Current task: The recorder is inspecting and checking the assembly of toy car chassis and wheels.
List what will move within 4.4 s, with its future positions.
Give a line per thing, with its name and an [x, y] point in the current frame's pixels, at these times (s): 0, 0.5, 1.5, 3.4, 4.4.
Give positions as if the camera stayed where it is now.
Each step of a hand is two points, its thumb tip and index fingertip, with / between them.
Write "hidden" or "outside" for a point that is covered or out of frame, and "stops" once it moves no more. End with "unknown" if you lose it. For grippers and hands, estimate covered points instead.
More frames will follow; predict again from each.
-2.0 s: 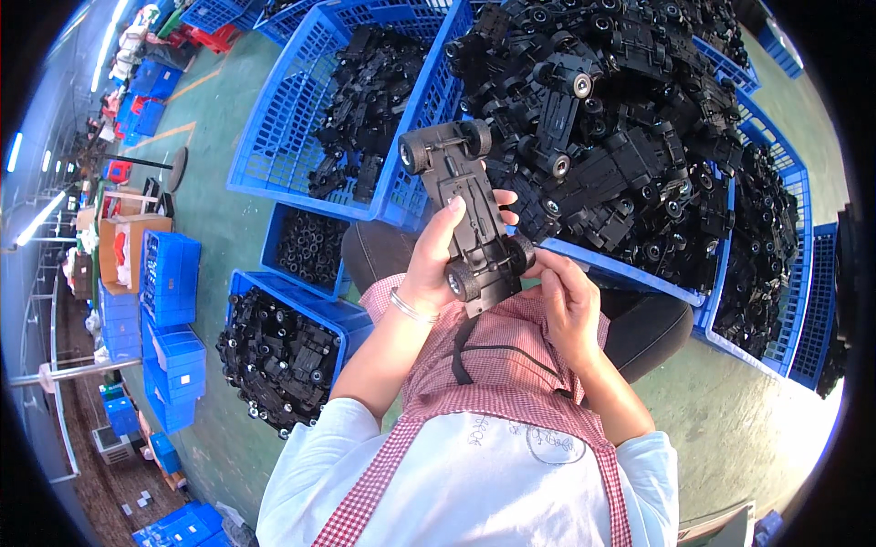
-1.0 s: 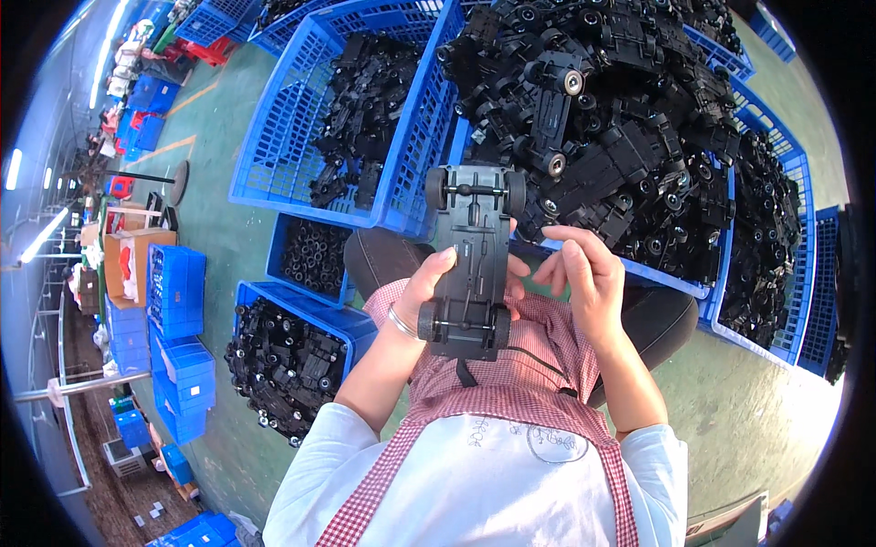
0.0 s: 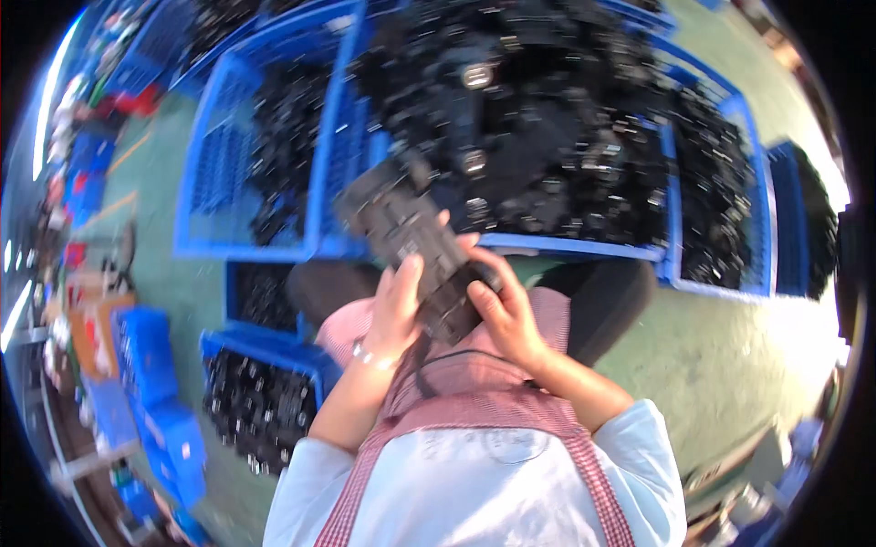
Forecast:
black toy car chassis: [517, 167] [517, 167] [523, 167] [414, 271] [722, 150]
left hand: [412, 254]/[442, 220] [459, 290]/[468, 267] [455, 268]/[461, 243] [390, 253]/[440, 240] [461, 275]/[474, 256]
right hand: [470, 286]/[470, 249] [629, 230]/[622, 220] [542, 177]/[545, 161] [489, 239]/[472, 216] [714, 232]/[701, 207]

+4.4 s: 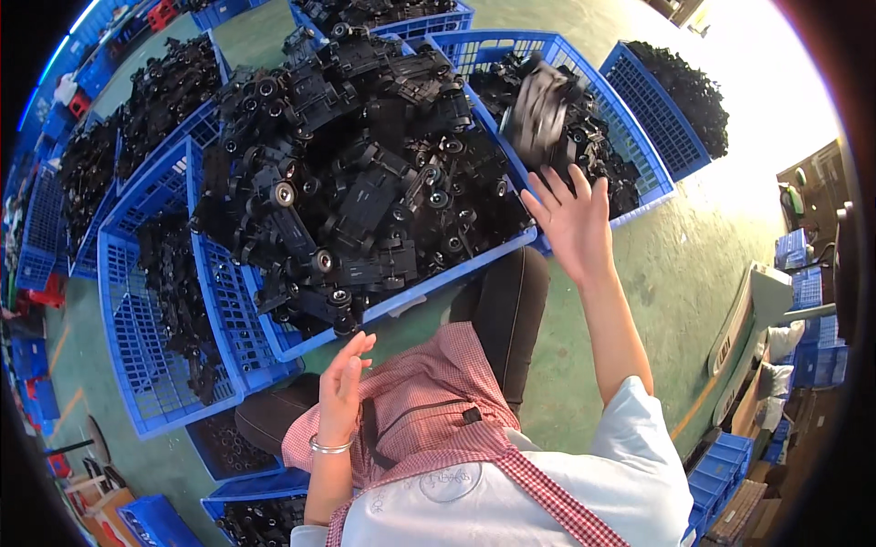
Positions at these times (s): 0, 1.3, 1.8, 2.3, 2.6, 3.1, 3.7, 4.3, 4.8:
black toy car chassis: [292, 235] [283, 340] [283, 373] [288, 373] [287, 374] [322, 386] [316, 399] [536, 233] hidden
left hand: [355, 357]/[362, 334] [269, 357]/[293, 320] [248, 370]/[293, 324] [249, 371]/[293, 329] [251, 371]/[292, 329] [283, 379]/[352, 353] [286, 381]/[343, 358] [391, 361]/[397, 345] [380, 384]/[379, 368]
right hand: [565, 191]/[545, 175] [358, 359]/[346, 332] [357, 399]/[344, 364] [365, 373]/[349, 363] [365, 374]/[349, 366] [353, 343]/[341, 298] [342, 360]/[327, 323] [550, 229]/[533, 218] [417, 285]/[414, 269]

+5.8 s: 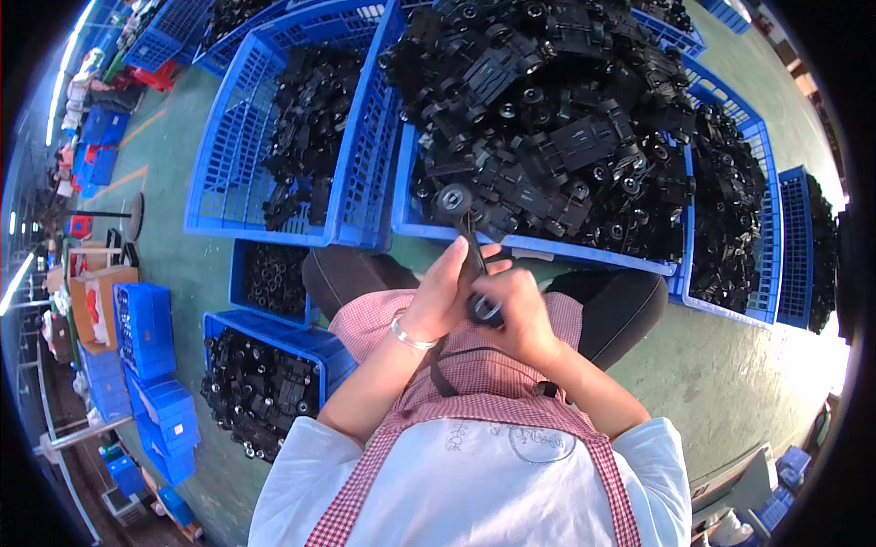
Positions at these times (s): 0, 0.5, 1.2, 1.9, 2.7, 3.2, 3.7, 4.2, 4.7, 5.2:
black toy car chassis: [469, 256] [435, 262] [460, 289] [467, 274] hidden hidden hidden hidden hidden hidden
black toy car chassis: [584, 139] [584, 139] [584, 139] [584, 139] [592, 134] [531, 212] [522, 285] [499, 286] [489, 292] [442, 247]
left hand: [460, 242]/[484, 237] [407, 232]/[459, 220] [446, 271]/[489, 280] [447, 258]/[476, 254] [477, 298]/[484, 282] [475, 244]/[465, 219] [512, 258]/[524, 273] [474, 248]/[516, 242] [467, 257]/[518, 266] [401, 224]/[458, 214]
right hand: [483, 320]/[478, 282] [476, 333]/[479, 284] [498, 265]/[501, 222] [501, 296]/[492, 265] [611, 146]/[640, 128] [564, 161]/[554, 154] [539, 186]/[527, 186] [533, 233]/[529, 207] [539, 242]/[533, 221] [483, 308]/[481, 260]

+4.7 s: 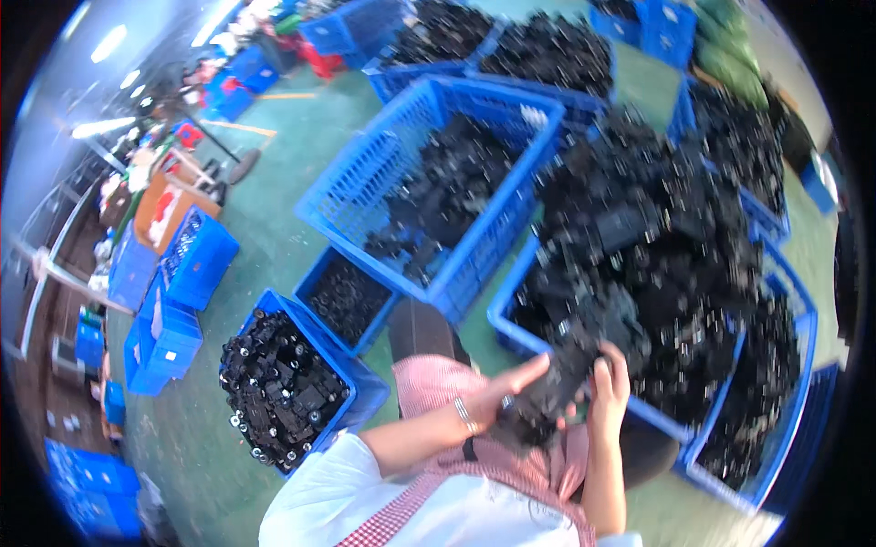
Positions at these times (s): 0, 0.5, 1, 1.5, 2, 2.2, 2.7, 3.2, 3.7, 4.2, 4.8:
black toy car chassis: [550, 387] [536, 338] [537, 344] [534, 339] [737, 377] hidden hidden hidden hidden hidden hidden
black toy car chassis: hidden hidden hidden hidden hidden hidden [715, 344] [723, 356] [569, 333] [562, 349] [554, 380]
left hand: [546, 354]/[577, 376] [508, 307]/[551, 319] [509, 313]/[558, 327] [501, 311]/[551, 327] [564, 385]/[579, 377] [553, 380]/[566, 374] [534, 381]/[543, 375] [578, 388]/[587, 385] [545, 312]/[586, 336] [538, 319]/[585, 348] [523, 348]/[567, 384]
right hand: [599, 365]/[600, 347] [539, 398]/[555, 360] [528, 404]/[553, 368] [518, 414]/[544, 378] [711, 411]/[732, 402] [707, 393]/[716, 387] [731, 352]/[737, 352] [716, 413]/[719, 407] [567, 406]/[589, 371] [565, 405]/[586, 382] [598, 367]/[622, 342]

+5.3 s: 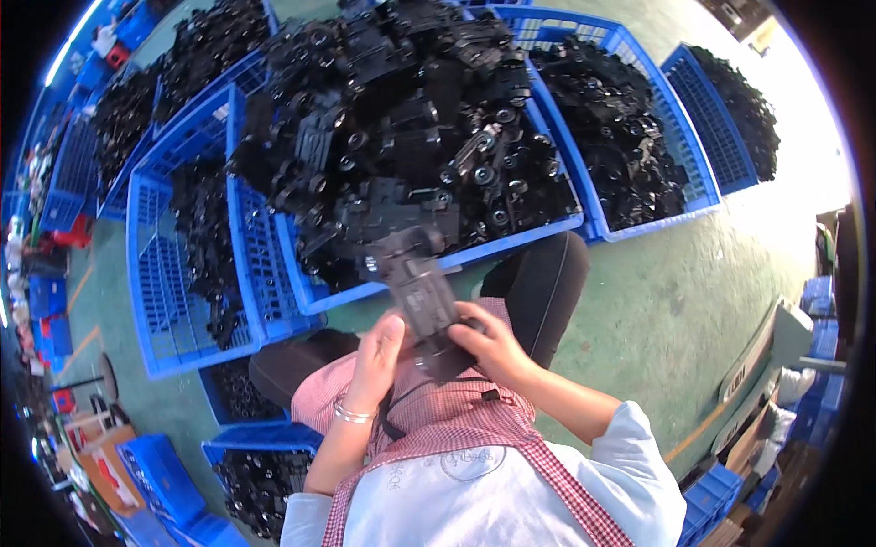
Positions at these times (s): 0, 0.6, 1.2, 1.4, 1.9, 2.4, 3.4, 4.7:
black toy car chassis: hidden hidden [531, 179] [526, 174] [379, 297] [362, 314] [379, 347] [348, 322]
left hand: [399, 323]/[416, 314] [388, 345]/[395, 327] [410, 335]/[417, 319] [421, 330]/[426, 314] [342, 287]/[403, 256] [326, 301]/[377, 275] [347, 324]/[398, 321] [321, 305]/[347, 296]
right hand: [452, 332]/[446, 311] [503, 206]/[522, 167] [555, 183]/[570, 158] [565, 171]/[583, 147] [422, 376]/[395, 372] [414, 363]/[398, 321] [397, 293]/[392, 258] [404, 327]/[390, 314]

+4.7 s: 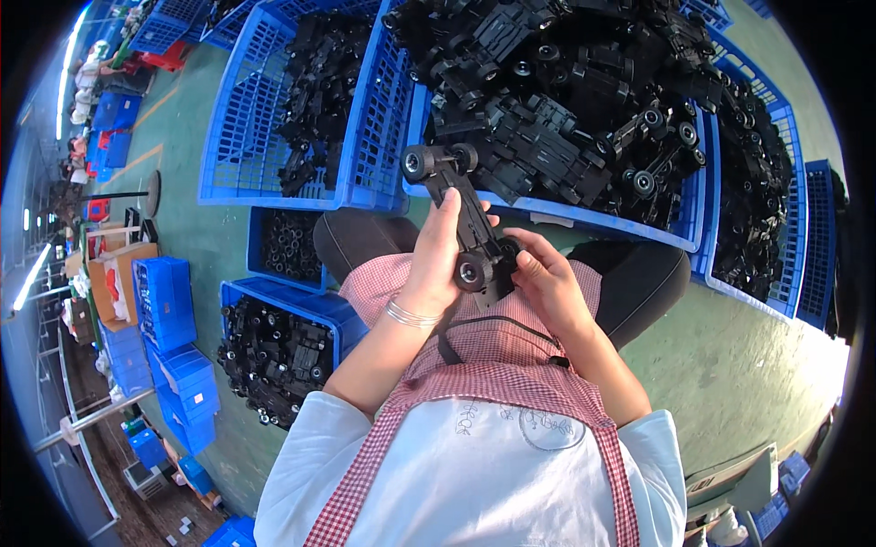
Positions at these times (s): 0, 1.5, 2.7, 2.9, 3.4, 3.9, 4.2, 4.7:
black toy car chassis: hidden [654, 197] [451, 196] [449, 210] [455, 193] [448, 210] stops
left hand: [447, 191]/[473, 195] [525, 259]/[537, 244] [419, 171]/[472, 162] [423, 176]/[478, 171] [446, 188]/[468, 183] [424, 181]/[468, 168] [423, 182]/[479, 177] [424, 180]/[469, 183]
right hand: [518, 254]/[505, 235] [675, 198]/[683, 180] [494, 261]/[492, 207] [510, 270]/[496, 215] [481, 275]/[469, 224] [495, 273]/[495, 225] [483, 287]/[490, 240] [512, 259]/[499, 219]

